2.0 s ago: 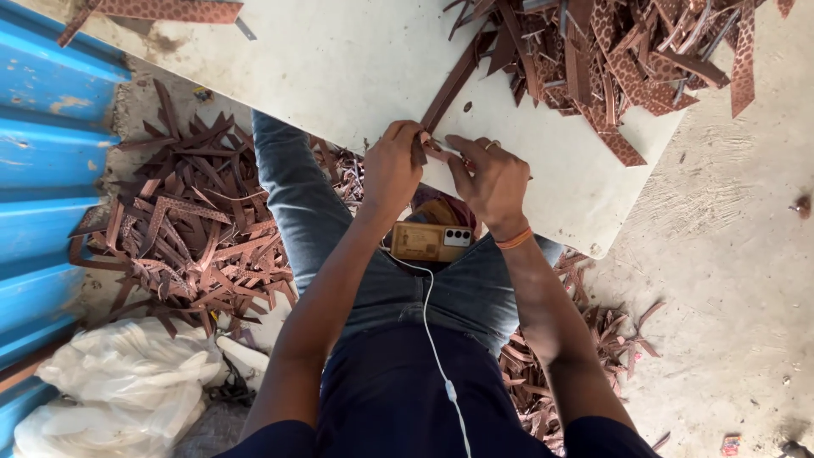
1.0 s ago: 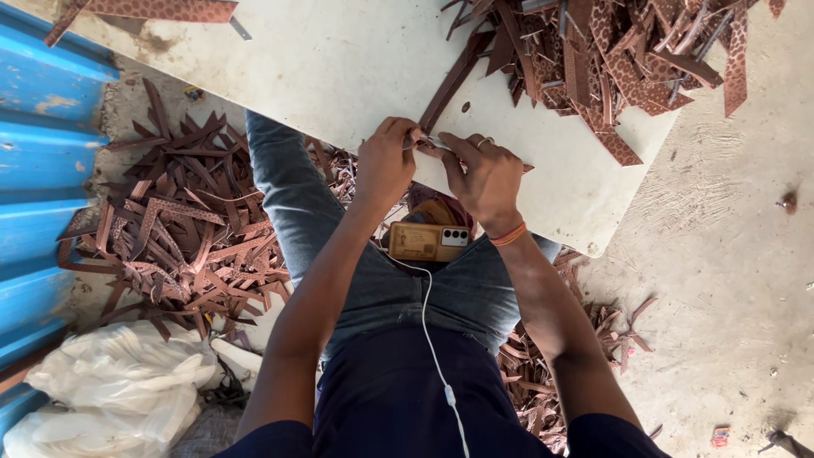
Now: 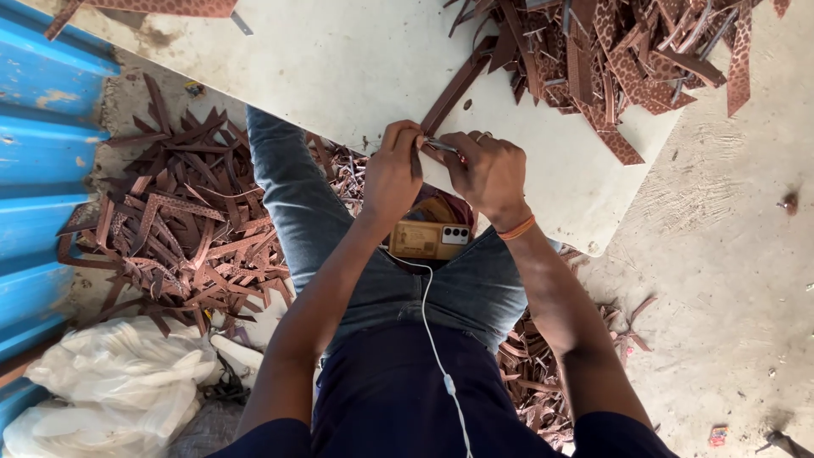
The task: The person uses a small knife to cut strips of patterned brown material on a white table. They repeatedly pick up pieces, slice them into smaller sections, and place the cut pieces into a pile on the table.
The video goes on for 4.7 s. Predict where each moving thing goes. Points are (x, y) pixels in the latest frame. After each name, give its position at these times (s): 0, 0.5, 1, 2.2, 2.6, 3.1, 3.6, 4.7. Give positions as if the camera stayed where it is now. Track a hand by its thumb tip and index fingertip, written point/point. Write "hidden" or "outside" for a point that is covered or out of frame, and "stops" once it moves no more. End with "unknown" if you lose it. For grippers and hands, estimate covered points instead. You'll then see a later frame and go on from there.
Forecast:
small red-handled cutter: (444, 149) (442, 149) (443, 148) (440, 149) (441, 148) (433, 143) (432, 142) (425, 139)
V-shaped brown strap: (436, 114) (433, 116) (433, 116) (428, 117) (429, 112) (429, 114) (423, 114) (416, 112)
thin brown offcut strip: hidden hidden hidden hidden hidden hidden (380, 118) (357, 118)
left hand: (415, 143)/(415, 139) (407, 134)/(409, 134) (407, 135)/(409, 131) (399, 128)/(405, 129) (405, 141)/(405, 129) (400, 125)/(394, 131) (388, 119)/(389, 129) (370, 121)/(386, 133)
right hand: (443, 148)/(448, 141) (445, 149)/(446, 141) (445, 149)/(447, 138) (436, 150)/(441, 141) (433, 150)/(441, 141) (427, 141)/(432, 133) (426, 145)/(434, 131) (417, 140)/(428, 137)

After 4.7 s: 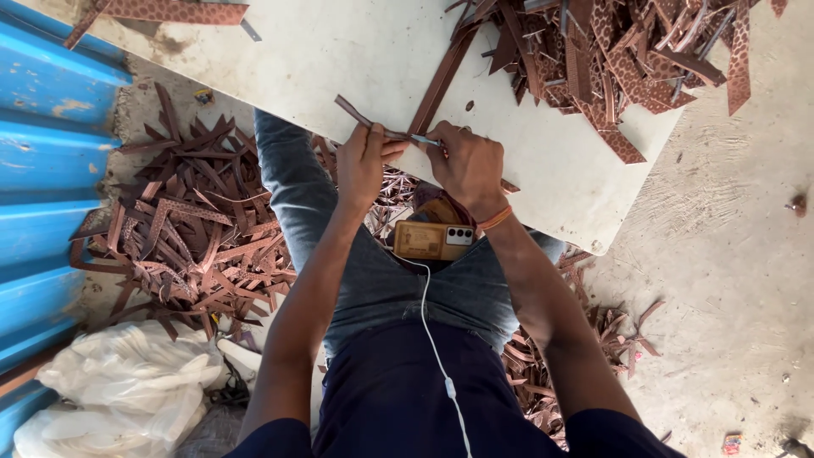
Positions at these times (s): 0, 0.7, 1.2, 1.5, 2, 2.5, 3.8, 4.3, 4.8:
small red-handled cutter: (431, 142) (428, 141) (459, 157) (448, 149) (509, 178) (570, 174) (476, 126) (449, 138) (449, 149)
thin brown offcut strip: (365, 121) (376, 124) (185, 214) (329, 164) hidden hidden hidden hidden hidden
left hand: (377, 125)/(393, 136) (387, 128)/(393, 136) (195, 203)/(216, 193) (348, 188)/(356, 185) (424, 196)/(423, 194) outside (425, 144)/(419, 131) (422, 149)/(418, 132) (413, 133)/(412, 130)
right hand: (424, 144)/(434, 141) (419, 142)/(427, 136) (444, 157)/(467, 134) (441, 157)/(455, 143) (495, 169)/(493, 159) (561, 163)/(539, 162) (477, 128)/(482, 115) (420, 150)/(421, 143) (444, 147)/(445, 130)

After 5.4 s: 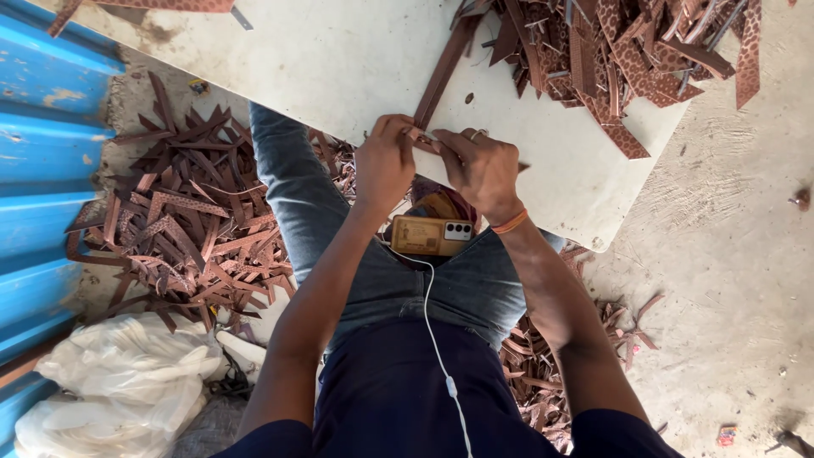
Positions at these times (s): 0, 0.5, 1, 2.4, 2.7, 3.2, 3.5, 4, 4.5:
small red-handled cutter: (439, 140) (436, 139) (454, 147) (445, 148) (446, 147) (446, 146) (443, 153) (443, 149) (432, 144)
right hand: (438, 142)/(438, 134) (441, 144)/(442, 131) (445, 146)/(447, 132) (444, 150)/(449, 138) (443, 147)/(449, 143) (443, 145)/(449, 140) (440, 156)/(447, 150) (439, 152)/(446, 144) (428, 146)/(439, 145)

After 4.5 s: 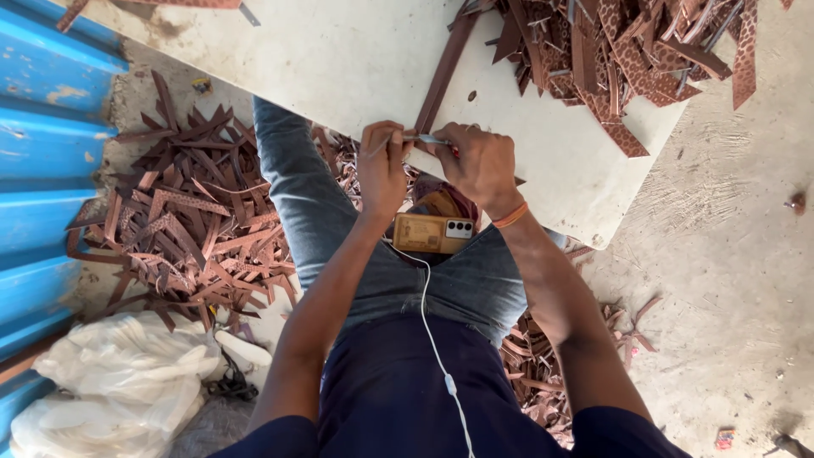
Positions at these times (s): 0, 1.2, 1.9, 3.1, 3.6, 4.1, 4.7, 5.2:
small red-handled cutter: (434, 140) (435, 146) (438, 147) (444, 187) (436, 199) (436, 148) (442, 153) (395, 205)
V-shaped brown strap: (425, 120) (428, 123) (430, 122) (424, 153) (415, 158) (427, 122) (426, 124) (369, 171)
thin brown offcut strip: (387, 140) (385, 136) (388, 141) (346, 165) (328, 160) (373, 132) (363, 131) (297, 182)
left hand: (402, 136)/(407, 141) (394, 130)/(405, 141) (399, 131)/(405, 140) (368, 154)/(376, 150) (356, 158)/(365, 153) (392, 134)/(393, 138) (380, 131)/(388, 139) (316, 179)/(327, 179)
right hand: (430, 142)/(441, 142) (431, 150)/(443, 144) (432, 152)/(446, 145) (427, 197)/(441, 175) (439, 206)/(427, 181) (432, 154)/(434, 131) (437, 151)/(448, 129) (402, 214)/(397, 199)

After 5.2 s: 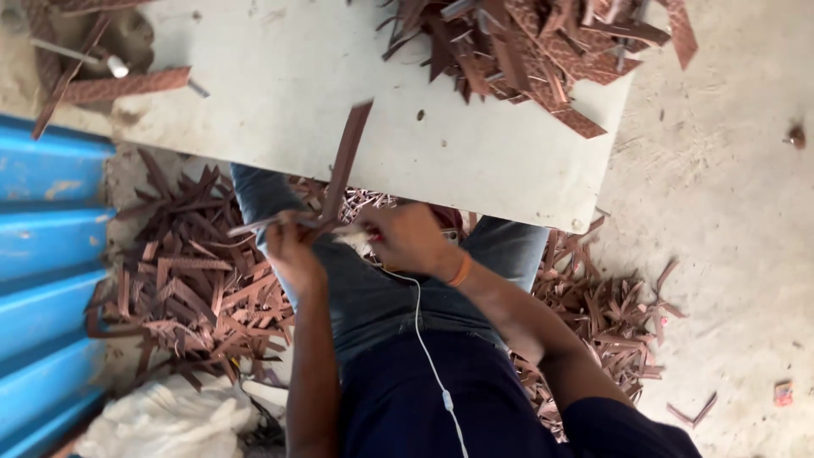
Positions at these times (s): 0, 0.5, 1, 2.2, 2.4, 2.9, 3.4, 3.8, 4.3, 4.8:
small red-handled cutter: (362, 230) (374, 218) (488, 176) (500, 174) (478, 174) (408, 180) (404, 139) (405, 151) (402, 162) (374, 156)
V-shaped brown strap: (334, 201) (330, 181) hidden hidden hidden hidden hidden hidden hidden hidden
V-shaped brown strap: hidden hidden hidden (359, 31) (333, 120) (339, 131) (358, 137) stops
left hand: (287, 218)/(299, 216) (286, 213)/(302, 220) (374, 185)/(378, 183) (389, 89)/(392, 102) (402, 180)/(403, 188) (337, 144)/(336, 134) (362, 158)/(356, 138) (376, 160)/(361, 146) (356, 157)/(357, 149) (359, 163)/(360, 146)
right hand: (371, 237)/(363, 224) (368, 223)/(351, 211) (475, 167)/(465, 162) (483, 163)/(472, 162) (459, 165)/(456, 160) (413, 183)/(402, 160) (414, 143)/(396, 121) (383, 153)/(391, 146) (385, 160)/(387, 138) (378, 161)/(379, 149)

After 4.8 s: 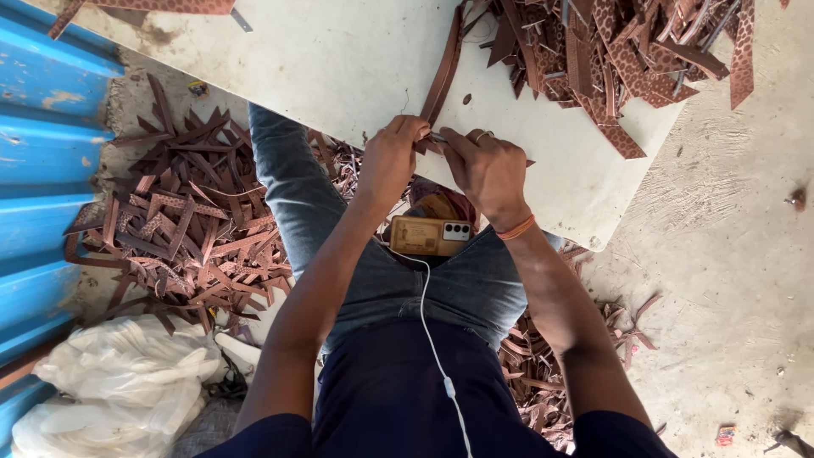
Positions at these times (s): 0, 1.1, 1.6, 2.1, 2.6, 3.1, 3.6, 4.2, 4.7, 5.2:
small red-handled cutter: (439, 137) (439, 135) (445, 141) (438, 140) (460, 148) (449, 145) (428, 135) (432, 139) (435, 144) (425, 138)
left hand: (416, 143)/(421, 125) (420, 145)/(424, 135) (410, 135)/(414, 126) (412, 127)/(412, 129) (429, 144)/(417, 127) (410, 129)/(400, 133) (411, 137)/(409, 139) (409, 136)/(404, 137) (404, 139)/(401, 139) (393, 135)/(393, 139)
right hand: (442, 143)/(446, 132) (441, 138)/(444, 127) (444, 143)/(449, 134) (443, 139)/(447, 141) (439, 146)/(452, 131) (441, 147)/(451, 135) (426, 140)/(437, 136) stops

